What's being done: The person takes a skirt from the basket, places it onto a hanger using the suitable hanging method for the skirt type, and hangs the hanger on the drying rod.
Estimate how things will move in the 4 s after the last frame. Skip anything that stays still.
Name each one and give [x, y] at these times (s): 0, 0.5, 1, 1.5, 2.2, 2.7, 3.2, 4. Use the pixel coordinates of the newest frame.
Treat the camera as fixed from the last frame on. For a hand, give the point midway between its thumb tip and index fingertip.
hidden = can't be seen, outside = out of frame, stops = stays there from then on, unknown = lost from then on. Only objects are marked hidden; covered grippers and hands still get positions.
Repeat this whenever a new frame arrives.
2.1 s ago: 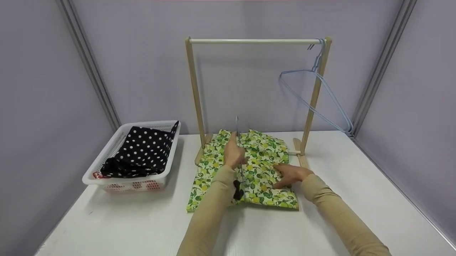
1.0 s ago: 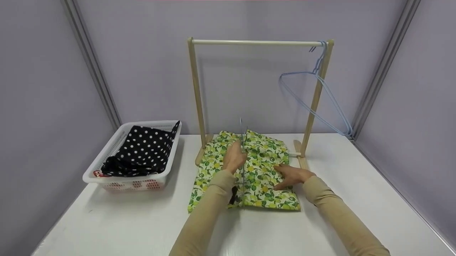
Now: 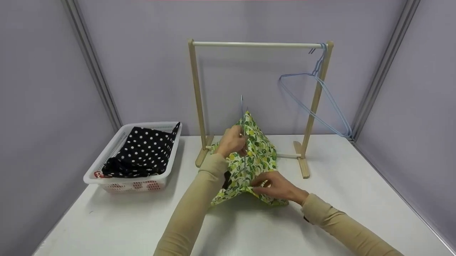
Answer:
green lemon-print skirt: [251, 162] [247, 159] [247, 160] [256, 144] [262, 141] [273, 131] [282, 120] [287, 124]
blue wire hanger: [244, 134] [251, 132] [258, 124] [268, 117] [276, 106] [287, 95] [297, 82] [299, 83]
left hand: [246, 138] [253, 135] [258, 135] [259, 156] [265, 170] [271, 180] [268, 174] [278, 162]
right hand: [250, 187] [246, 177] [253, 168] [263, 157] [270, 145] [278, 135] [287, 122] [288, 114]

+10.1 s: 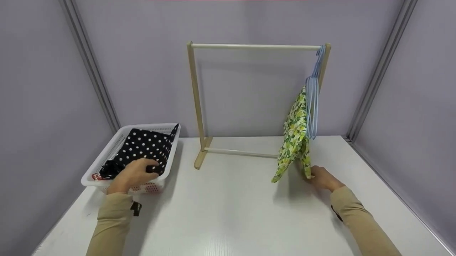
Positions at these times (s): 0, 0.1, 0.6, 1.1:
left hand: [155, 168] [151, 170] [145, 173] unknown

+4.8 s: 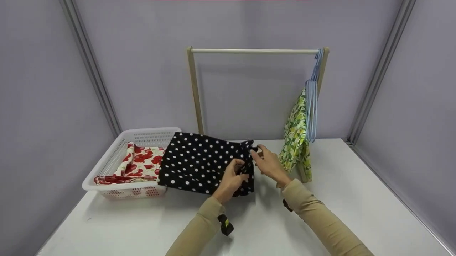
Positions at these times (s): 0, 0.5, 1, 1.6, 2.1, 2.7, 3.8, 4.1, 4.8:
black polka-dot skirt: [205, 164] [226, 178] [233, 181] [236, 185] [241, 150] [243, 154] [246, 164] [245, 170] [247, 183]
left hand: [246, 171] [252, 177] [212, 160] [214, 167] [227, 138] [231, 149] [220, 177] [220, 193] [207, 178]
right hand: [252, 149] [265, 158] [267, 164] [273, 156] [285, 138] [287, 148] [286, 158] unknown

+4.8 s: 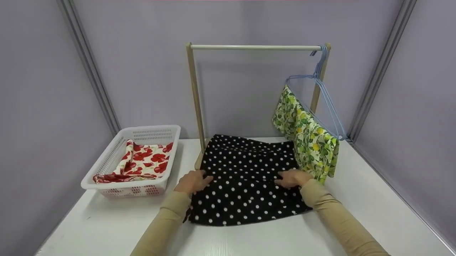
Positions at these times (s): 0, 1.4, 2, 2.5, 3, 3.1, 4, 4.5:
left hand: [208, 175] [211, 178] [218, 182] [229, 191] [231, 197] stops
right hand: [277, 179] [273, 183] [274, 183] [274, 183] [275, 184] [275, 182] [280, 152] [287, 147]

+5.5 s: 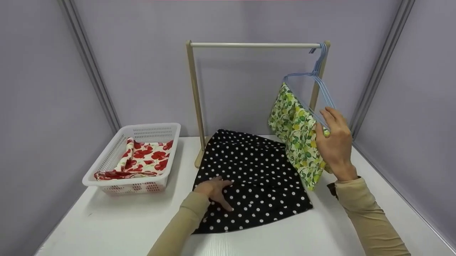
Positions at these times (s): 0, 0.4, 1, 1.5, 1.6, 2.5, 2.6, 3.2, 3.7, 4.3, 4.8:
blue wire hanger: [316, 95] [316, 95] [316, 95] [318, 95] [319, 95] [321, 88] [321, 88] [325, 95] [329, 110] [335, 125] [344, 129]
right hand: [317, 117] [327, 114] [333, 110] [325, 108] [325, 108] [328, 100] [329, 100] [329, 105] [333, 118] [338, 124] [361, 128]

